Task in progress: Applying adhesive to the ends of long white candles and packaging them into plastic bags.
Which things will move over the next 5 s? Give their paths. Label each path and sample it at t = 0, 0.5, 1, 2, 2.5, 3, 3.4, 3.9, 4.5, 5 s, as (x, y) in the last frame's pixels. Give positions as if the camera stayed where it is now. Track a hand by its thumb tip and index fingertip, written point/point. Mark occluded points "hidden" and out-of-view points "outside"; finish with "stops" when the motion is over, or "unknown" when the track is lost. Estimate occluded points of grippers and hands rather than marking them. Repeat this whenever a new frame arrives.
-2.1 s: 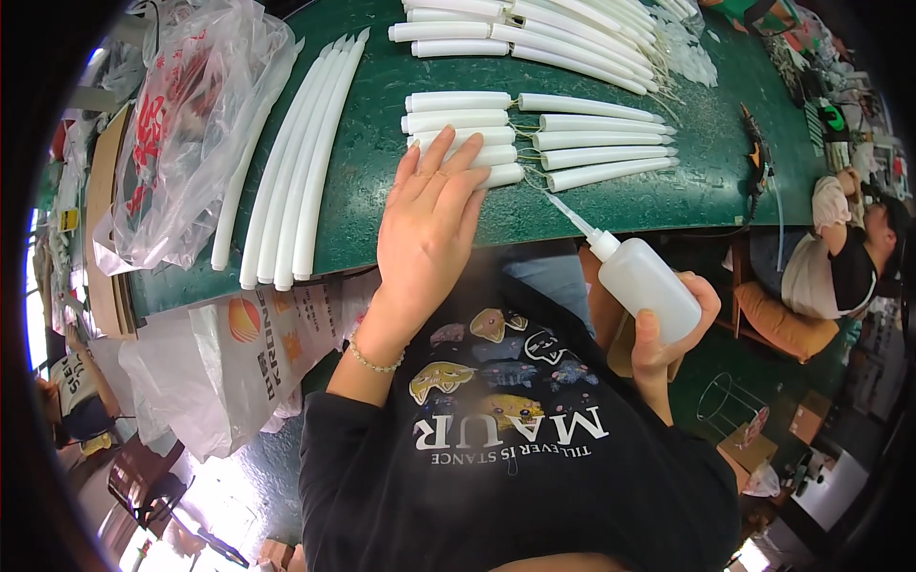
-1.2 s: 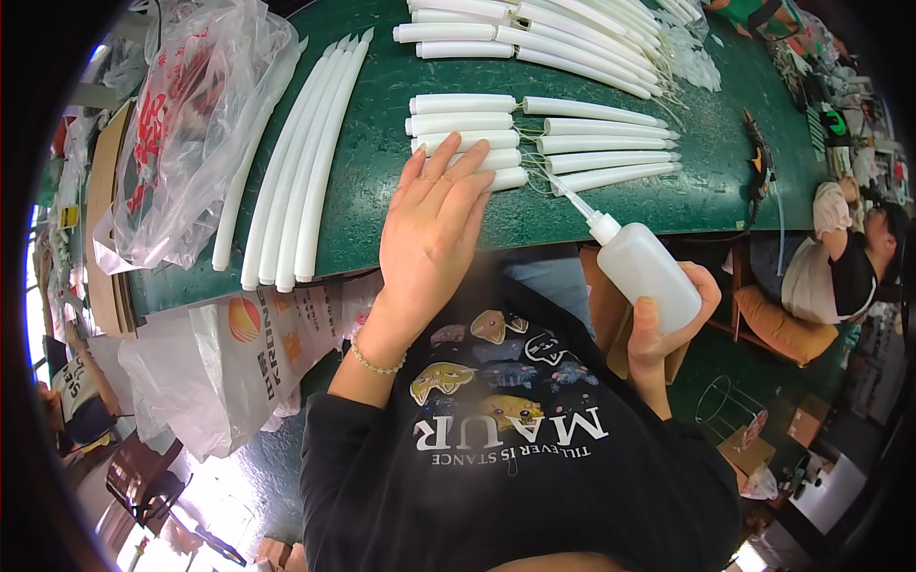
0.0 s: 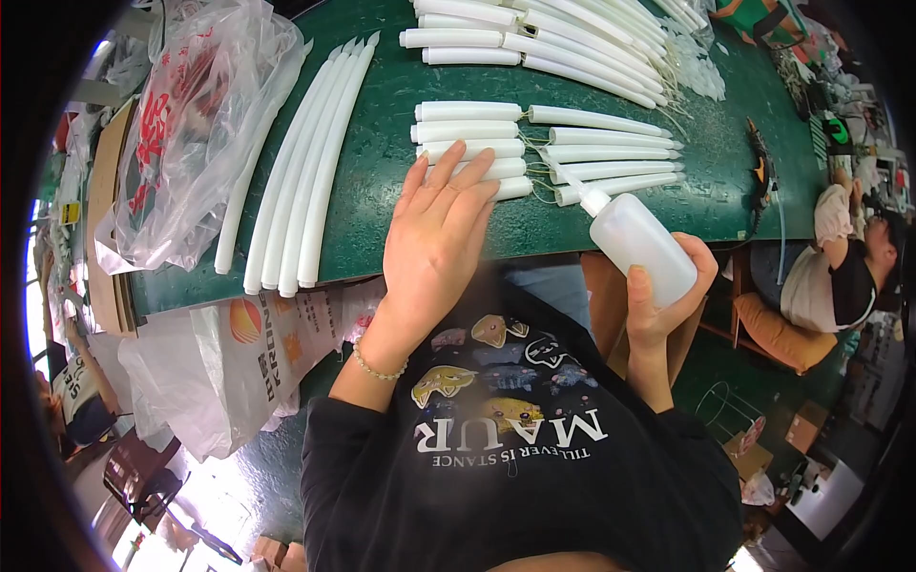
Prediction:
white plastic glue bottle: (640, 246) (645, 231) (733, 176) (745, 62) stops
two-piece white taper candle: (560, 196) (560, 196) (560, 196) (560, 195) (560, 210) (563, 221) (561, 228) (564, 238) (568, 239) (572, 226)
right hand: (623, 267)/(683, 233) (639, 250)/(683, 216) (734, 212)/(728, 176) (610, 203)/(621, 178) (578, 216)/(587, 195) (579, 231)/(587, 204) (577, 239)/(584, 211) (579, 249)/(582, 220) (584, 247)/(578, 215) (587, 242)/(581, 209)

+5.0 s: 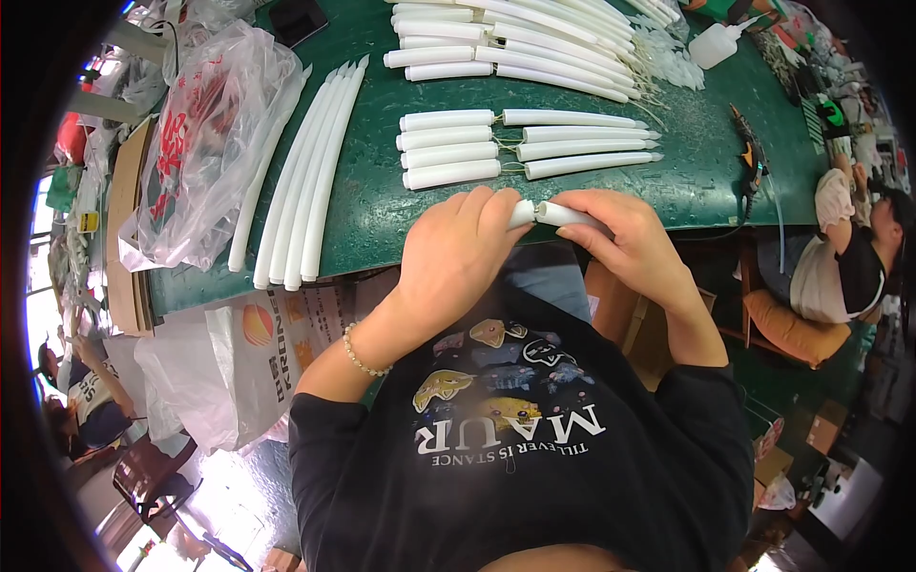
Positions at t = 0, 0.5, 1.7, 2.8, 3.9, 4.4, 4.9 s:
two-piece white taper candle: (542, 213) (542, 213) (530, 216) (519, 226) (274, 168) stops
left hand: (520, 228)/(513, 201) (513, 244)/(514, 213) (509, 232)/(485, 218) (493, 252)/(490, 223) (423, 187)/(419, 163) (478, 189)/(469, 164) (491, 193)/(486, 169)
right hand: (567, 232)/(558, 202) (569, 229)/(559, 199) (542, 228)/(543, 203) (540, 237)/(529, 210) (566, 174)/(569, 151) (557, 175)/(566, 155) (559, 186)/(565, 165)

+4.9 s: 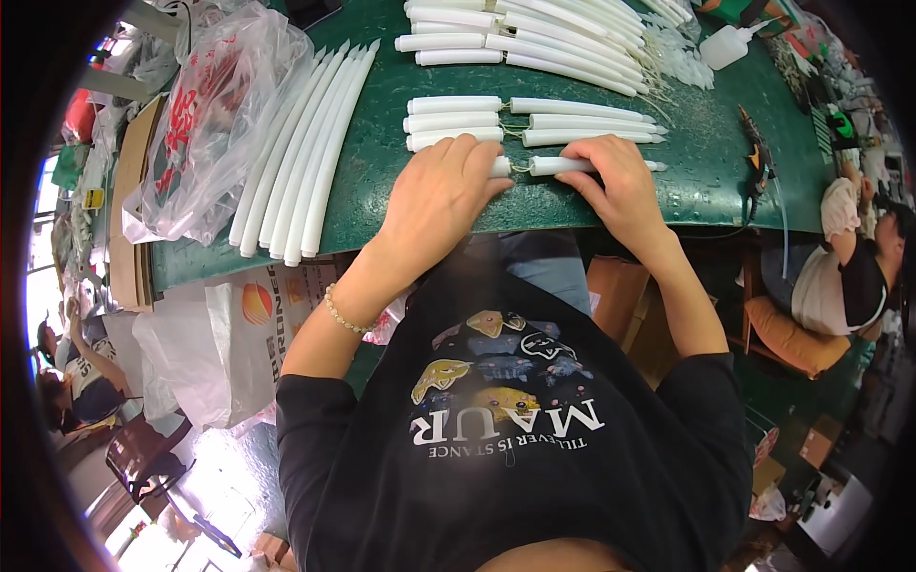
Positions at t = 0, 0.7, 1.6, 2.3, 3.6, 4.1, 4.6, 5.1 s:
two-piece white taper candle: (535, 166) (545, 178) (557, 186) (557, 186) (558, 199) (553, 210) (540, 198) (534, 194)
left hand: (495, 179)/(492, 154) (508, 193)/(511, 165) (527, 200)/(528, 171) (521, 198)/(522, 171) (528, 211)/(540, 177) (514, 224)/(524, 197) (510, 214)/(505, 189) (510, 211)/(493, 192)
right hand: (564, 175)/(571, 155) (578, 187)/(578, 166) (588, 199)/(575, 184) (589, 197)/(576, 185) (585, 209)/(568, 196) (590, 219)/(572, 205) (572, 209)/(560, 181) (560, 205)/(551, 177)

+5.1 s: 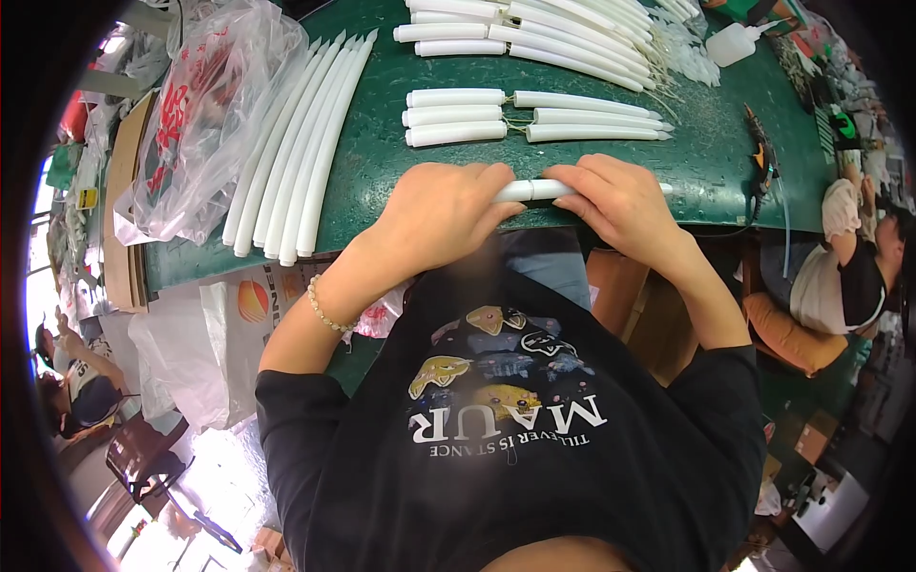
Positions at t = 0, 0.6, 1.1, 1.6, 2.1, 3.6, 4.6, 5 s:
two-piece white taper candle: (537, 189) (533, 190) (526, 194) (352, 136) (274, 144) stops
two-piece white taper candle: (534, 133) (534, 133) (534, 133) (534, 133) (535, 130) (533, 164) (529, 177) (522, 175)
left hand: (513, 207)/(495, 187) (516, 207)/(496, 187) (496, 218)/(487, 192) (335, 189)/(320, 169) (409, 157)/(405, 133) (510, 185)/(499, 161) (512, 197)/(491, 182) (503, 194)/(489, 171)
right hand: (563, 201)/(555, 173) (555, 201)/(549, 177) (558, 207)/(549, 174) (525, 144)/(499, 92) (570, 144)/(578, 119) (564, 178)/(561, 152) (550, 189)/(544, 165) (549, 185)/(542, 152)

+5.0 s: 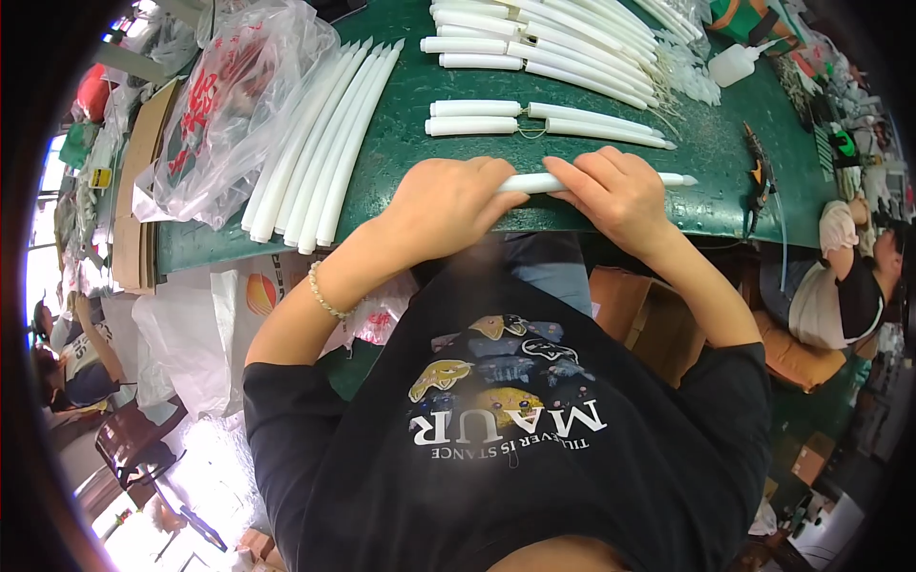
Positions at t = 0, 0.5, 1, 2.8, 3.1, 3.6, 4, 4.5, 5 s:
two-piece white taper candle: (532, 182) (511, 178) (308, 143) hidden hidden hidden hidden hidden hidden
two-piece white taper candle: (551, 126) (551, 126) (551, 126) (556, 174) (554, 177) (551, 178) (551, 183) stops
left hand: (515, 198)/(503, 176) (482, 204)/(479, 177) (301, 177)/(297, 148) (524, 200)/(525, 165) (513, 193)/(524, 175) (525, 197)/(529, 168) (521, 192)/(531, 181) (524, 195)/(516, 175) (527, 198)/(511, 185)
right hand: (557, 192)/(552, 160) (544, 191)/(523, 157) (593, 142)/(594, 114) (577, 186)/(575, 163) (574, 191)/(571, 167) (572, 192)/(569, 167) (571, 195)/(568, 173) (570, 194)/(566, 174) unknown

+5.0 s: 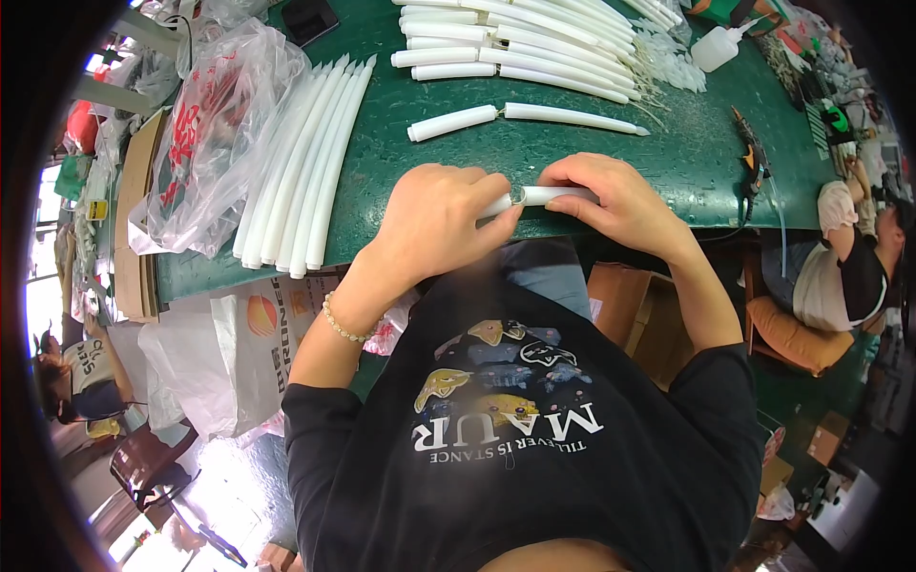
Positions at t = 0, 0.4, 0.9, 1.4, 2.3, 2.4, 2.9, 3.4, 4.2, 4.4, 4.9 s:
two-piece white taper candle: (528, 196) (530, 192) (533, 192) (537, 206) (533, 203) (533, 201) (532, 199) (537, 206) (523, 194) (521, 193) (509, 192)
left hand: (510, 207)/(493, 195) (510, 209)/(499, 187) (513, 214)/(517, 183) (509, 220)/(520, 197) (505, 211)/(507, 186) (508, 211)/(508, 183) (503, 216)/(510, 188) (503, 224)/(509, 201) (507, 212)/(489, 197) (507, 213)/(489, 198) (496, 213)/(485, 188)

